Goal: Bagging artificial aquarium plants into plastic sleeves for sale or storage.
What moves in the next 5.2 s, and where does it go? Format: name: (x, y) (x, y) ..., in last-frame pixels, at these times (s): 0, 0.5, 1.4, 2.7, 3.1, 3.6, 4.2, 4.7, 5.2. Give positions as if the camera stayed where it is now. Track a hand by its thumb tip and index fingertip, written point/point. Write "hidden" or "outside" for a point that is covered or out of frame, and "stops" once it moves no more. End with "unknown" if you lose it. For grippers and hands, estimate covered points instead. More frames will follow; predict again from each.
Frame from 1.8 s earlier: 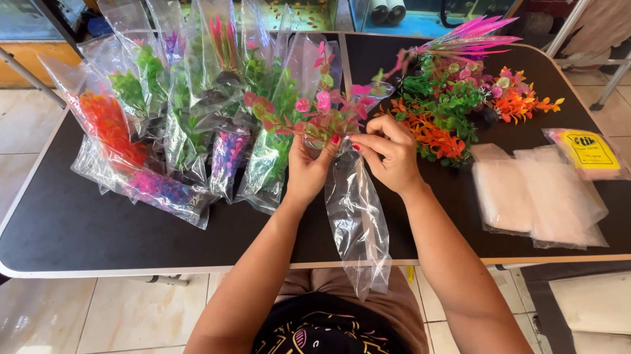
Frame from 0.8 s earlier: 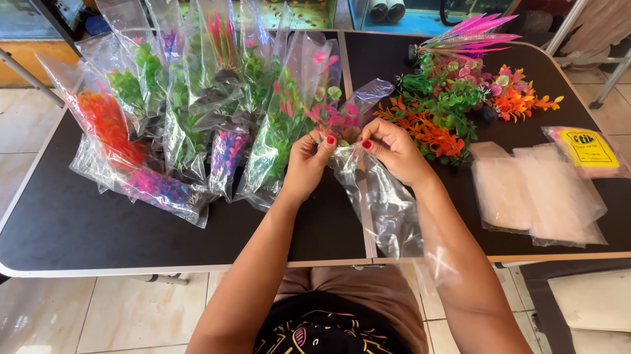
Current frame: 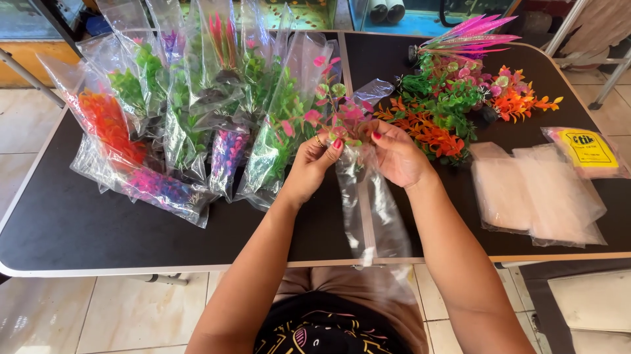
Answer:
pink and green artificial plant: (342, 122) (349, 129) (360, 128) (356, 131) (361, 126) (356, 125) (359, 121) (355, 117) (334, 115)
clear plastic sleeve: (373, 216) (357, 235) (351, 224) (334, 225) (414, 197) (415, 213) (348, 214) (374, 216) (362, 208)
left hand: (342, 140)/(350, 139) (365, 153)/(361, 145) (349, 152)/(348, 145) (356, 132)/(345, 134) (343, 134)/(340, 137) (352, 147)/(348, 143) (344, 112)/(348, 117) (359, 139)/(351, 112) (329, 132)/(330, 125)
right hand: (369, 136)/(365, 133) (355, 151)/(357, 136) (355, 155)/(369, 112) (368, 182)/(363, 110) (376, 143)/(366, 109) (376, 147)/(360, 119) (358, 162)/(364, 113) (357, 140)/(368, 97) (359, 136)/(356, 138)

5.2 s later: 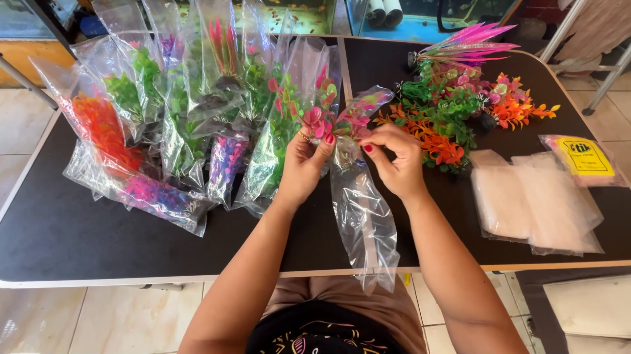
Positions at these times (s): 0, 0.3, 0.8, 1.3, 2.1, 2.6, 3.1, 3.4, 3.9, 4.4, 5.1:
pink and green artificial plant: (335, 122) (335, 127) (344, 136) (341, 137) (350, 140) (360, 134) (365, 131) (374, 127) (363, 129) (332, 123) (342, 131)
clear plastic sleeve: (363, 216) (370, 219) (391, 234) (406, 221) (391, 227) (379, 233) (349, 239) (341, 222) (350, 222) (343, 212) (330, 212)
left hand: (330, 139)/(331, 132) (342, 143)/(340, 135) (349, 152)/(349, 133) (352, 158)/(353, 154) (362, 171)/(359, 157) (346, 159)/(336, 145) (341, 143)/(321, 127) (371, 179)/(358, 175) (371, 176)/(363, 152) (347, 147)/(336, 130) (356, 186)/(347, 151)
right hand: (361, 143)/(358, 145) (356, 151)/(356, 148) (363, 164)/(370, 161) (378, 155)/(385, 146) (370, 154)/(370, 113) (365, 163)/(369, 139) (361, 162)/(368, 140) (362, 155)/(373, 135) (351, 168)/(350, 139) (351, 150)/(348, 152) (361, 164)/(362, 167)

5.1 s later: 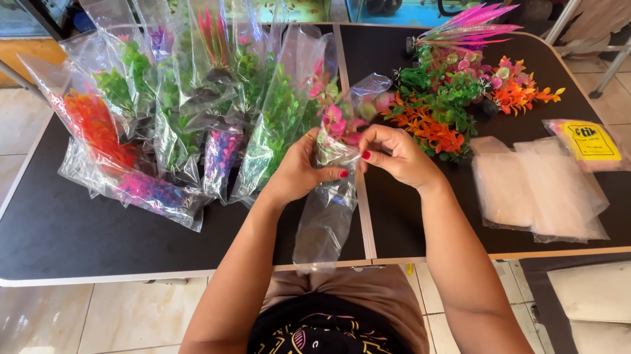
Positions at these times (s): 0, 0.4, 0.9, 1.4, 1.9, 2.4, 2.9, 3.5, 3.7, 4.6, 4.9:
pink and green artificial plant: (338, 122) (361, 130) (362, 136) (361, 139) (351, 148) (349, 153) (351, 163) (353, 164) (357, 165) (355, 148) (355, 140)
clear plastic sleeve: (328, 205) (329, 216) (330, 215) (335, 216) (350, 227) (353, 236) (349, 236) (349, 236) (371, 235) (357, 231) (371, 217)
left hand: (354, 177)/(344, 142) (353, 190)/(352, 155) (346, 188)/(342, 152) (342, 192)/(334, 167) (343, 151)/(347, 142) (342, 154)/(337, 157) (340, 154)/(339, 157) (344, 159)/(341, 157) (341, 156)/(338, 158) (338, 163)/(335, 160) (340, 161)/(340, 164)
right hand: (358, 155)/(360, 158) (366, 158)/(373, 146) (361, 168)/(368, 163) (384, 155)/(395, 136) (365, 146)/(373, 129) (363, 145)/(370, 132) (373, 142)/(357, 136) (371, 169)/(352, 133) (373, 157)/(360, 122) (388, 151)/(383, 130) (389, 149)/(387, 131)

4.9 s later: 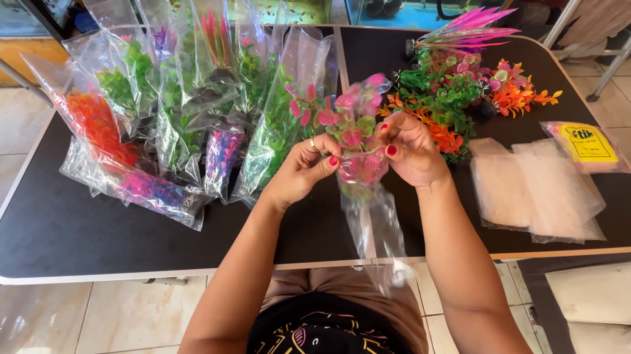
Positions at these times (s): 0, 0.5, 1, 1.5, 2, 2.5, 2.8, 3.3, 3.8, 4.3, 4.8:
pink and green artificial plant: (355, 140) (331, 117) (346, 141) (357, 128) (358, 113) (355, 137) (353, 141) (351, 141) (355, 131) (361, 146) (367, 126)
clear plastic sleeve: (371, 216) (364, 191) (379, 219) (344, 208) (350, 194) (369, 204) (362, 207) (339, 207) (369, 198) (358, 215) (336, 184)
left hand: (340, 161)/(340, 163) (340, 153)/(329, 148) (338, 153)/(331, 146) (356, 122)/(358, 120) (356, 119)/(347, 122) (364, 122)/(358, 124) (368, 118)/(362, 128) (377, 138)/(366, 125) (339, 129)/(335, 128) (349, 134)/(347, 132) (334, 128)/(347, 133)
right hand: (388, 148)/(386, 131) (353, 169)/(349, 116) (361, 213)/(361, 206) (371, 153)/(356, 138) (349, 145)/(363, 106) (357, 144)/(358, 118) (359, 150)/(365, 121) (362, 142)/(366, 134) (365, 134)/(383, 136) (385, 140)/(391, 142) (363, 153)/(369, 128)

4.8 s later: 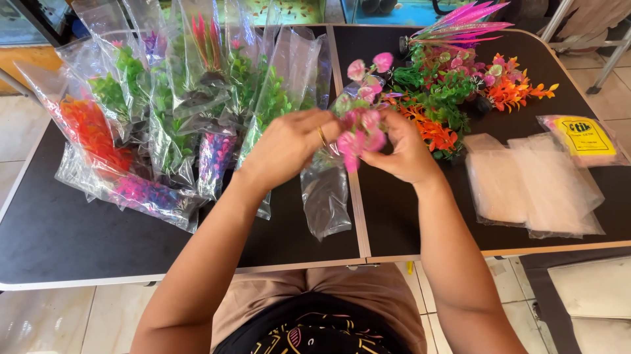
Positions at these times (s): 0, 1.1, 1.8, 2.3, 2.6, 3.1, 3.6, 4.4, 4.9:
pink and green artificial plant: (358, 126) (355, 143) (361, 125) (364, 135) (351, 143) (352, 146) (345, 139) (354, 135) (348, 140)
clear plastic sleeve: (328, 185) (340, 207) (323, 184) (322, 198) (315, 198) (327, 212) (319, 201) (335, 197) (337, 201)
left hand: (324, 129)/(338, 134) (345, 127)/(346, 125) (352, 156)/(348, 130) (351, 186)/(351, 172) (338, 196)/(338, 183) (343, 210)/(344, 195) (337, 135)/(337, 127) (340, 129)/(339, 131) (350, 143)/(337, 143)
right hand: (356, 153)/(361, 129) (373, 133)/(376, 148) (368, 129)/(365, 132) (376, 119)/(375, 119) (364, 126)/(364, 122) (359, 128)/(352, 122) (357, 132)/(357, 104) (377, 120)/(383, 112) (348, 139)/(351, 123)

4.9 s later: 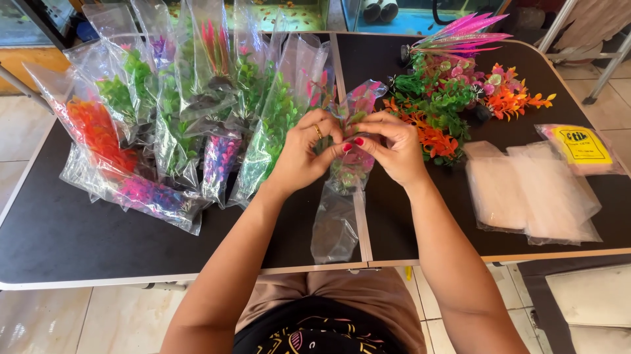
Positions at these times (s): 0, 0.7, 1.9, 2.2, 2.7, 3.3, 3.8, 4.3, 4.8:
pink and green artificial plant: (352, 143) (348, 152) (354, 122) (353, 125) (343, 125) (342, 147) (346, 141) (342, 146) (348, 144)
clear plastic sleeve: (340, 202) (329, 204) (354, 187) (371, 196) (359, 192) (327, 202) (331, 190) (339, 189) (343, 193)
left hand: (353, 145)/(341, 145) (353, 154)/(345, 145) (351, 125)/(340, 120) (353, 124)/(341, 119) (338, 123)/(320, 111) (359, 105)/(344, 107) (352, 124)/(339, 117) (333, 130)/(346, 135) (347, 132)/(336, 130)
right hand: (351, 141)/(354, 126) (368, 131)/(367, 141) (362, 148)/(358, 110) (354, 197)/(346, 177) (340, 181)/(333, 160) (365, 155)/(336, 145) (355, 153)/(351, 127) (351, 144)/(351, 124) (367, 140)/(368, 142)

